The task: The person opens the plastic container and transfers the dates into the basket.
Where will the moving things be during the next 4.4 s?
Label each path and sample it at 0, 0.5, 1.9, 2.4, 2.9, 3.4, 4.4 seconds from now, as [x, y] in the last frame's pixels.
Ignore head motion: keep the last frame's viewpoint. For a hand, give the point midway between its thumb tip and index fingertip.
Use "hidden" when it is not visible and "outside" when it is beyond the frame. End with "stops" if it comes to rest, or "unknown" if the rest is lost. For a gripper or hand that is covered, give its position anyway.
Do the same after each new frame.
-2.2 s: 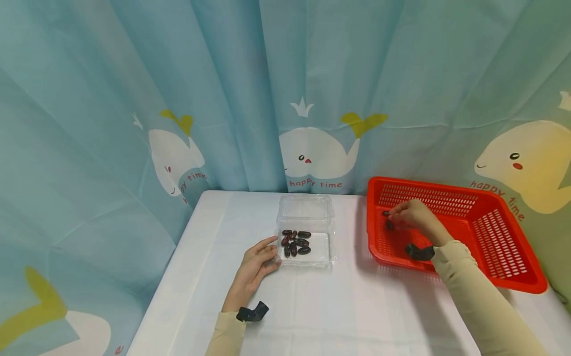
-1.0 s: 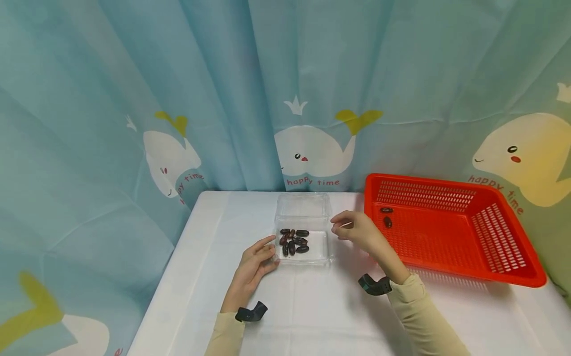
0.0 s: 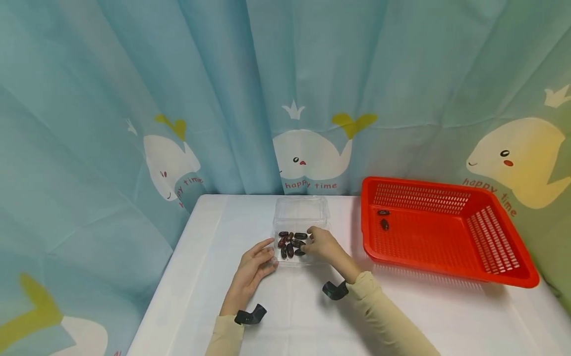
dark brown date: [301, 235] [300, 237] [299, 238] [296, 234] [305, 219] [334, 206] [381, 207]
right hand: [305, 241] [301, 244] [298, 242] [297, 238] [306, 225] [334, 209] [382, 207]

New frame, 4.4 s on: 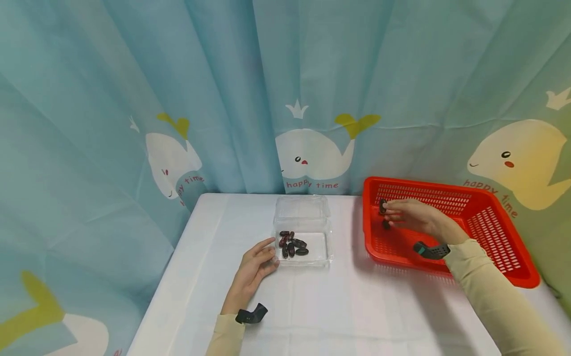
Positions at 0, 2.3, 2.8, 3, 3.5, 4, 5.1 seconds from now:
dark brown date: [383, 207] [393, 222] stops
right hand: [384, 207] [399, 220] [381, 207] [373, 206] [346, 214] [318, 230] [298, 249]

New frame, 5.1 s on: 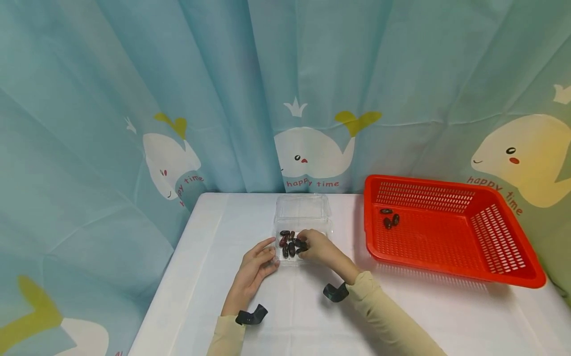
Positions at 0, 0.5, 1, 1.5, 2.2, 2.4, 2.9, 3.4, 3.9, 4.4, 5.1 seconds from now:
long dark brown date: [301, 243] [300, 243] [299, 242] [298, 241] [299, 242] [300, 241] [300, 242] [299, 242] [303, 243] [316, 229] [353, 210]
right hand: [298, 249] [299, 247] [298, 248] [298, 245] [300, 243] [301, 243] [302, 244] [300, 245] [304, 243] [316, 229] [354, 209]

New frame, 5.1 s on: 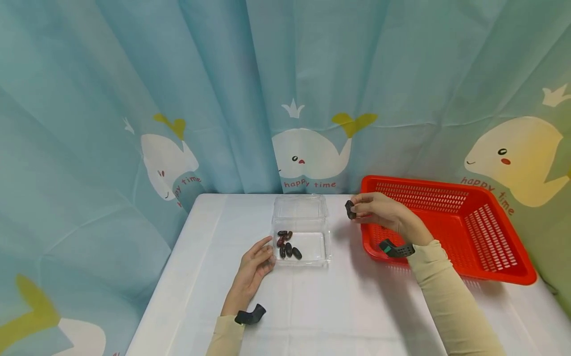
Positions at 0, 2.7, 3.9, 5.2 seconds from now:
long dark brown date: [350, 210] hidden [406, 223] [406, 223]

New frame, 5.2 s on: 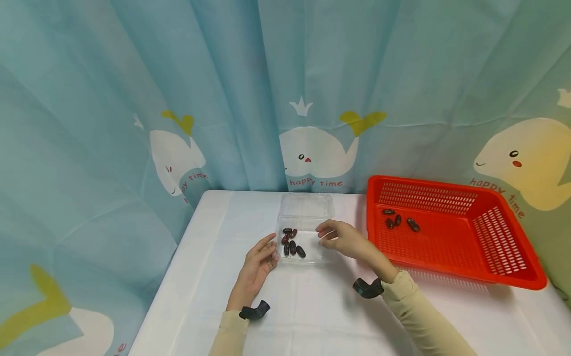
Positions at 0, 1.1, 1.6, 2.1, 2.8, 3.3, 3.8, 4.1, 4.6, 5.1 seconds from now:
dark brown date: [301, 251] [301, 251] [299, 248] [299, 247] [314, 233] [343, 216] [369, 212] [377, 213] [390, 217] [391, 225]
right hand: [318, 239] [301, 249] [300, 253] [301, 251] [314, 236] [343, 219] [367, 212] [376, 213] [387, 219] [390, 227]

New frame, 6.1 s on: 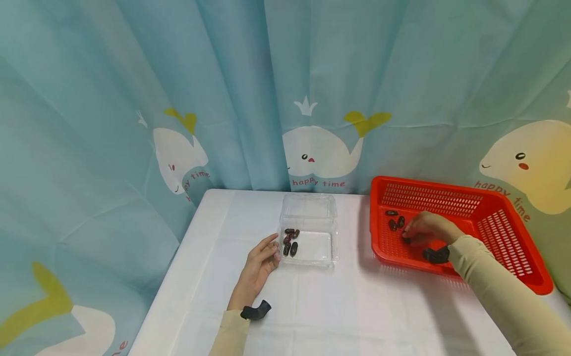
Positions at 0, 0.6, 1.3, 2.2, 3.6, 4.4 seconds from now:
right hand: [406, 237] [411, 235] [387, 211] [320, 229] [293, 247] [291, 248]

